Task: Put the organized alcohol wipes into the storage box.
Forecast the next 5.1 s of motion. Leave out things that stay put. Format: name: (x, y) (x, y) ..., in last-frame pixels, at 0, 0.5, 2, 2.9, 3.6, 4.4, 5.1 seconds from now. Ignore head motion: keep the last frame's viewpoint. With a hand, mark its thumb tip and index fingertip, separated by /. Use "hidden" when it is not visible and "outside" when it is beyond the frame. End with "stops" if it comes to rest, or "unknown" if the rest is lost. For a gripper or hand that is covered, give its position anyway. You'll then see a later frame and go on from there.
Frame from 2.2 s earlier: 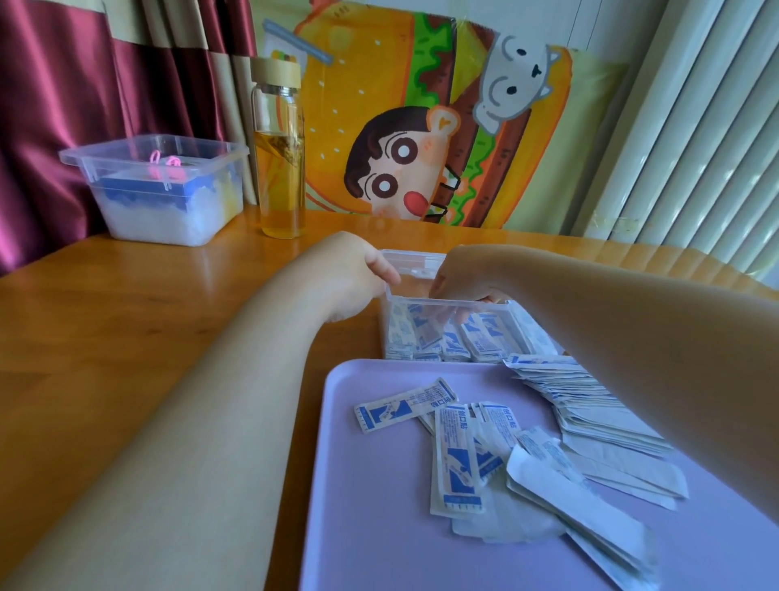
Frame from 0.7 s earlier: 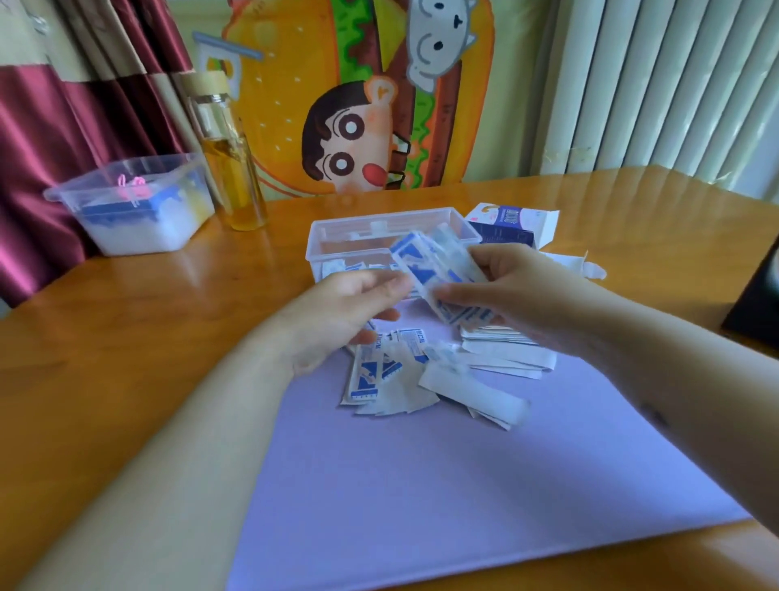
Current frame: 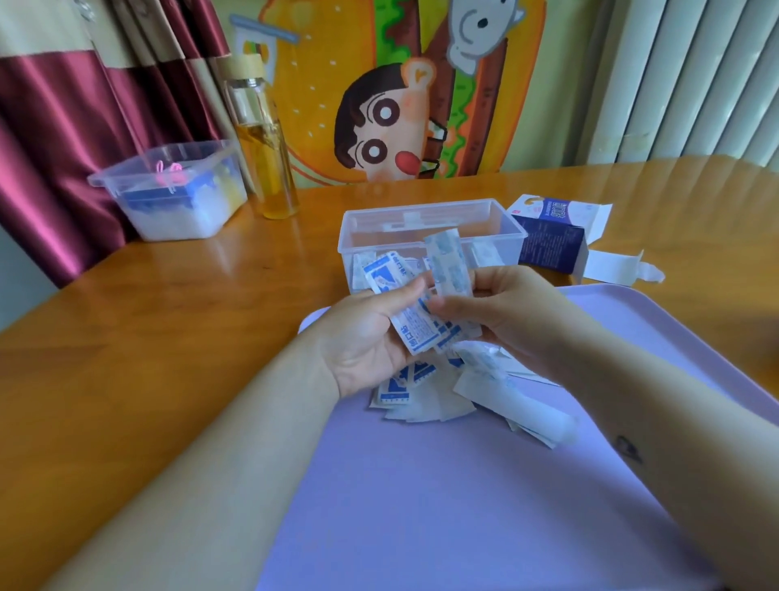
bunch of blue-printed wipe packets: (405, 302) (370, 301) (386, 306) (369, 296) (347, 248) (382, 312) (380, 281)
bunch of pale patterned wipe packets: (514, 406) (514, 406) (463, 315) (434, 290) (456, 283) (439, 344) (452, 271)
left hand: (426, 281)/(452, 274) (411, 256)/(420, 272) (448, 264)/(447, 278) (425, 272)/(423, 265) (406, 251)/(397, 227) (408, 349)/(411, 332) (445, 293)/(428, 302)
right hand: (428, 303)/(426, 304) (457, 293)/(465, 293) (440, 325)/(458, 321) (443, 283)/(431, 272) (475, 311)/(508, 325) (452, 348)/(448, 343) (460, 261)/(462, 255)

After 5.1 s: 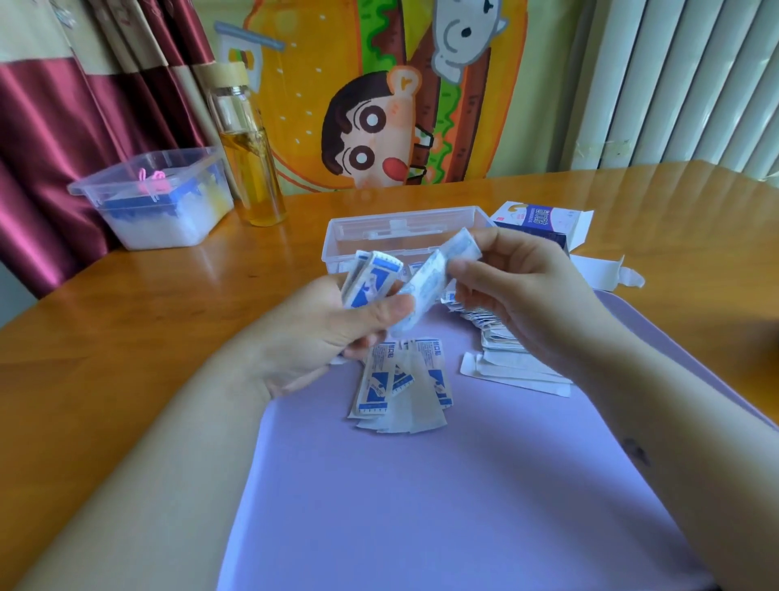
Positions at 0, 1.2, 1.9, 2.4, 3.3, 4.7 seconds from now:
bunch of blue-printed wipe packets: (365, 290) (324, 283) (260, 238) (298, 256) (267, 237) (228, 248)
bunch of pale patterned wipe packets: (432, 281) (366, 273) (301, 204) (340, 243) (337, 283) (337, 283)
single blue-printed wipe packet: (354, 346) (354, 346) (354, 346) (354, 346) (354, 346) (348, 301)
left hand: (426, 303)/(411, 311) (369, 255)/(398, 262) (293, 212)/(306, 225) (320, 250)/(333, 245) (279, 246)/(301, 218) (252, 214)/(260, 233)
right hand: (442, 270)/(443, 265) (391, 292)/(386, 292) (326, 216)/(324, 222) (363, 251)/(368, 248) (373, 235)/(374, 245) (338, 300)/(333, 302)

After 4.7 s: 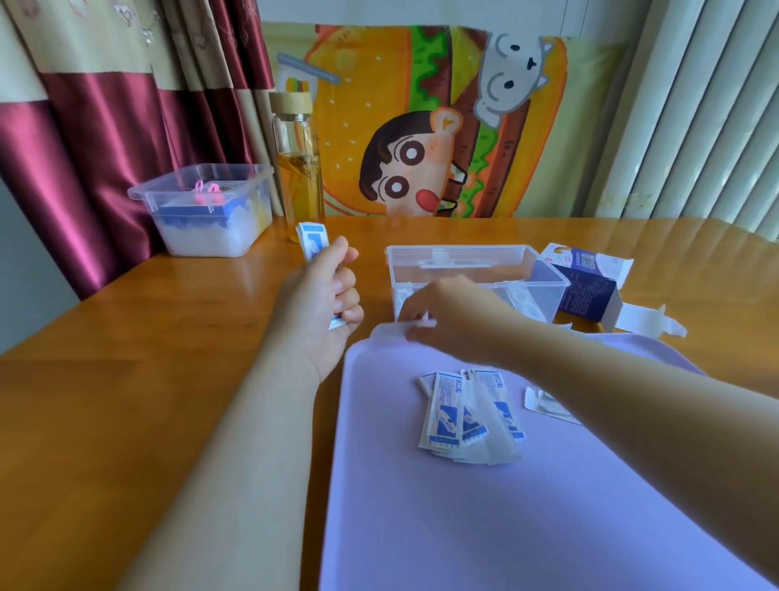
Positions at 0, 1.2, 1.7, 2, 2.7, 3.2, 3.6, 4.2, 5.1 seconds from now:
bunch of blue-printed wipe packets: (320, 268) (326, 287) (393, 292) (410, 300) (434, 309) (416, 307) (373, 299) (426, 319) (452, 317)
single blue-printed wipe packet: (408, 327) (320, 277) hidden hidden hidden hidden hidden hidden hidden
fanned bunch of blue-printed wipe packets: (447, 411) (450, 405) (468, 327) (471, 311) (498, 378) (458, 348) (478, 407) (429, 329) hidden
left hand: (344, 237)/(354, 256) (353, 268)/(358, 256) (440, 282)/(449, 294) (461, 329)/(458, 315) (430, 334)/(460, 341) (447, 283)/(464, 306) (393, 274)/(410, 274) (461, 291)/(471, 305) (483, 321)/(496, 336)
right hand: (406, 325)/(399, 327) (425, 384)/(428, 378) (480, 300)/(463, 301) (485, 284)/(469, 278) (483, 344)/(484, 353) (440, 316)/(436, 315) (447, 373)/(448, 375) (436, 286)/(439, 225) (458, 297)/(429, 302)

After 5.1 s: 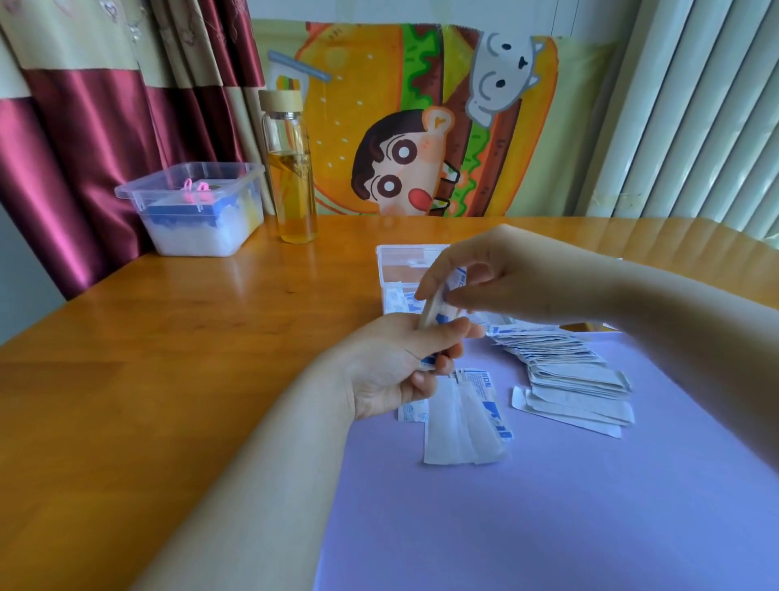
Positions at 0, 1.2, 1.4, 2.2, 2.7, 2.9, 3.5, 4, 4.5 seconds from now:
bunch of blue-printed wipe packets: (437, 317) (438, 247) (432, 283) (421, 313) stops
bunch of white-backed patterned wipe packets: (460, 423) (460, 423) (460, 423) (460, 423) (460, 423) (460, 423) (460, 417) (479, 380) (486, 342)
left hand: (469, 321)/(483, 335) (396, 302)/(398, 267) (390, 306)/(398, 266) (394, 305)/(398, 262) (389, 306)/(397, 270) (392, 297)/(403, 295) (431, 366)/(428, 362) (466, 371)/(450, 373) (460, 443)/(468, 415)
right hand: (443, 297)/(415, 302) (438, 253)/(444, 252) (431, 288)/(439, 284) (426, 298)/(424, 292) (425, 243)/(417, 251) (441, 381)/(469, 371) (441, 405)/(444, 378) (464, 357)/(470, 350) (473, 331)/(478, 331)

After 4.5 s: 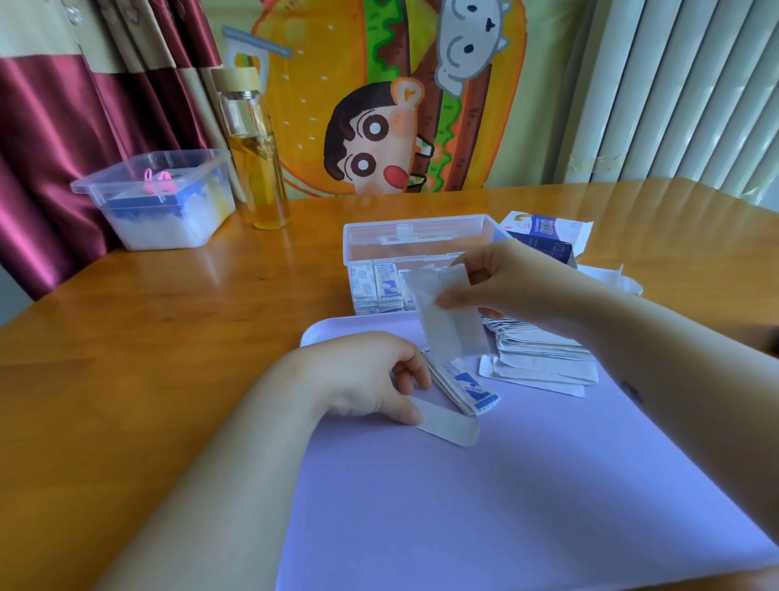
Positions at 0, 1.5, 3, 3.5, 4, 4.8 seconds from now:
bunch of white-backed patterned wipe packets: (449, 313) (370, 361) (360, 381) (362, 293) (377, 333) (383, 313)
left hand: (427, 413)/(434, 386) (324, 312)/(353, 313) (369, 375)/(359, 332) (366, 309)/(353, 277) (344, 318)/(372, 307) (384, 317)/(398, 313)
right hand: (436, 303)/(442, 303) (397, 358)/(379, 358) (357, 377)/(368, 339) (362, 307)/(365, 300) (399, 328)/(389, 326) (393, 293)/(376, 288)

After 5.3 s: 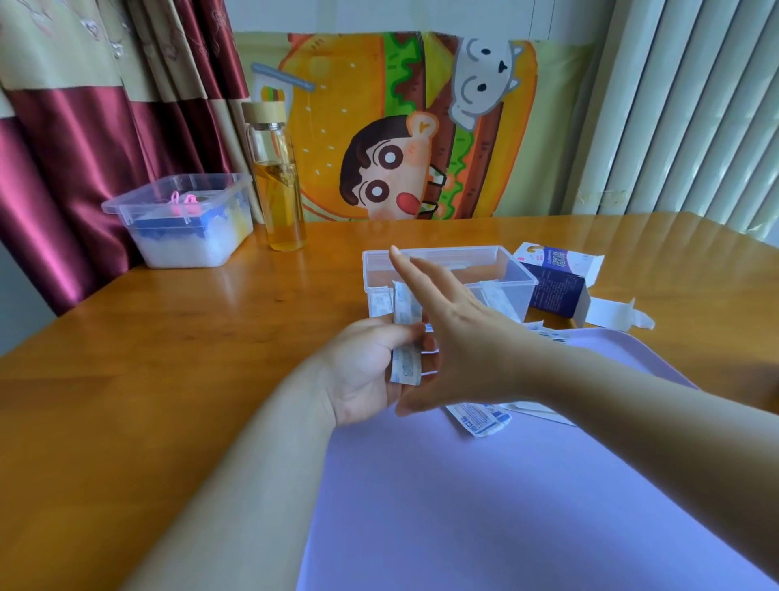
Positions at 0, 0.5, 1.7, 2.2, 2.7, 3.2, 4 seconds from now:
bunch of white-backed patterned wipe packets: (407, 333) (408, 319) (497, 294) (503, 300) stops
small stack of blue-printed wipe packets: (476, 416) (476, 416) (476, 416) (476, 416) (478, 403) (484, 424) (477, 338)
left hand: (435, 323)/(463, 316) (431, 325)/(446, 319) (414, 324)/(407, 274) (407, 319)/(410, 276) (400, 312)/(421, 297) (422, 318)/(436, 309) (454, 319)/(465, 320)
right hand: (396, 414)/(388, 243) (400, 344)/(394, 250) (496, 267)/(484, 258) (464, 237)/(450, 248) (440, 416)/(452, 372) (430, 417)/(455, 391) (419, 337)/(410, 333)

